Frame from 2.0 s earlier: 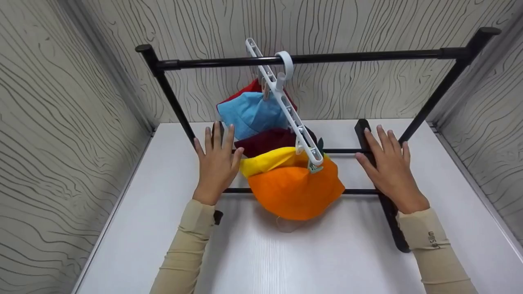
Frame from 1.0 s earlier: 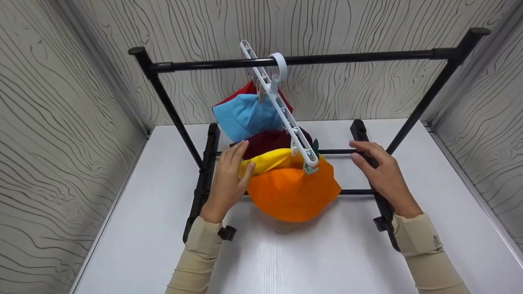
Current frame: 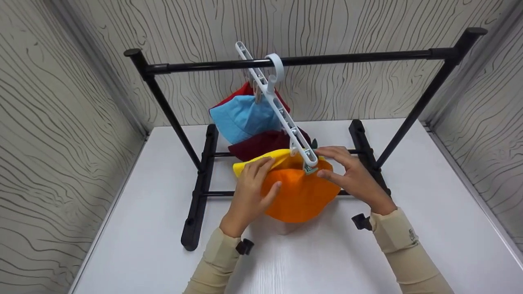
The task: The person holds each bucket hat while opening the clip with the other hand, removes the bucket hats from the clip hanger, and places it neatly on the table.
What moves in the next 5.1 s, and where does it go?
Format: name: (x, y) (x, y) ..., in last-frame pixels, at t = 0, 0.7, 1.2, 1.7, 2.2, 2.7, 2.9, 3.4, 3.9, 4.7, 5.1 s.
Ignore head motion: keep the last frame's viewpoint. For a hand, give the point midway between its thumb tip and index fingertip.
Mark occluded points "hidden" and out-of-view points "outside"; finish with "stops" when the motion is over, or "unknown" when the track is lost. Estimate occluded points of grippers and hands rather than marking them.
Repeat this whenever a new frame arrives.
orange bucket hat: (297, 194) (303, 198) (305, 198) (304, 200) (304, 201) (303, 202) (302, 202) (301, 203) (300, 204) (297, 207) (296, 208)
left hand: (286, 178) (304, 185) (307, 186) (307, 185) (307, 185) (306, 185) (305, 185) (304, 185) (302, 187) (300, 192) (298, 191)
right hand: (322, 171) (314, 176) (311, 177) (311, 176) (311, 174) (310, 172) (309, 171) (310, 170) (310, 171) stops

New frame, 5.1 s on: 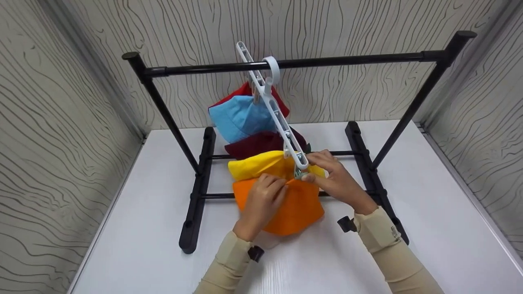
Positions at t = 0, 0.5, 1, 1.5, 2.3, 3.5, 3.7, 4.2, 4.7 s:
orange bucket hat: (293, 208) (287, 208) (273, 206) (253, 198) (222, 191) (198, 187) (198, 188) (192, 190) (186, 192)
left hand: (296, 192) (289, 191) (277, 188) (252, 178) (210, 170) (183, 173) (182, 173) (176, 176) (167, 179)
right hand: (307, 176) (308, 175) (309, 174) (311, 174) (315, 172) (324, 169) (327, 168) (337, 166) (346, 160)

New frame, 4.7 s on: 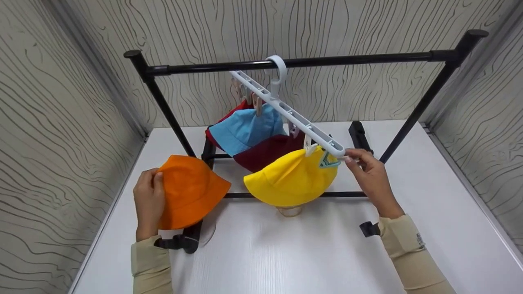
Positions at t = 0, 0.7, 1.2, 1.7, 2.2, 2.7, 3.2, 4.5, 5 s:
orange bucket hat: (188, 192) (181, 198) (178, 201) (168, 202) (164, 204) (161, 208) (159, 211) (159, 216) (159, 217)
left hand: (169, 179) (156, 188) (150, 195) (138, 201) (134, 206) (132, 212) (132, 218) (140, 229) (139, 226)

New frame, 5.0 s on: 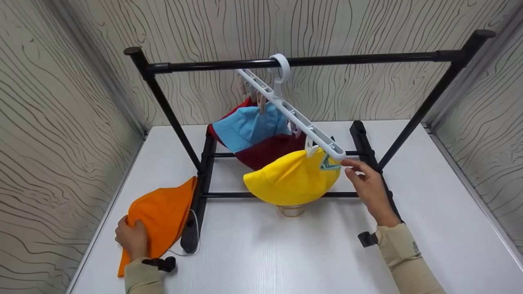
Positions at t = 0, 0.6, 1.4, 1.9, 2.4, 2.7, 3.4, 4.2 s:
orange bucket hat: (159, 218) (161, 219) (155, 228) stops
left hand: (138, 226) (139, 216) (163, 196) (180, 191) (199, 188) (211, 183) (235, 177) (262, 161)
right hand: (350, 171) (351, 171) (353, 166) (353, 164) (354, 161) (353, 160) (348, 156) (343, 149)

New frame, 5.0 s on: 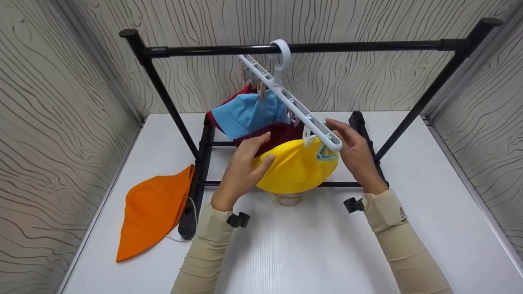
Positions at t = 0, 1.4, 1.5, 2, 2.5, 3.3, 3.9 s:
left hand: (279, 152) (299, 158) stops
right hand: (335, 134) (324, 137) (322, 138) (315, 140) (306, 142) (303, 143) (302, 144)

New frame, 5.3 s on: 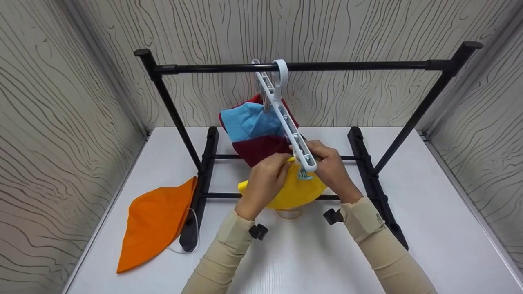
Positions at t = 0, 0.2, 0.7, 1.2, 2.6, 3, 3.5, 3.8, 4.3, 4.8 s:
yellow bucket hat: (296, 189) (296, 188) (296, 189) (295, 190) (295, 193) (294, 194) (293, 196) (292, 198) (289, 199) (287, 201)
left hand: (299, 168) (300, 168) (299, 168) (298, 169) (297, 172) (297, 175) (296, 178) (294, 179) (290, 182) (286, 182)

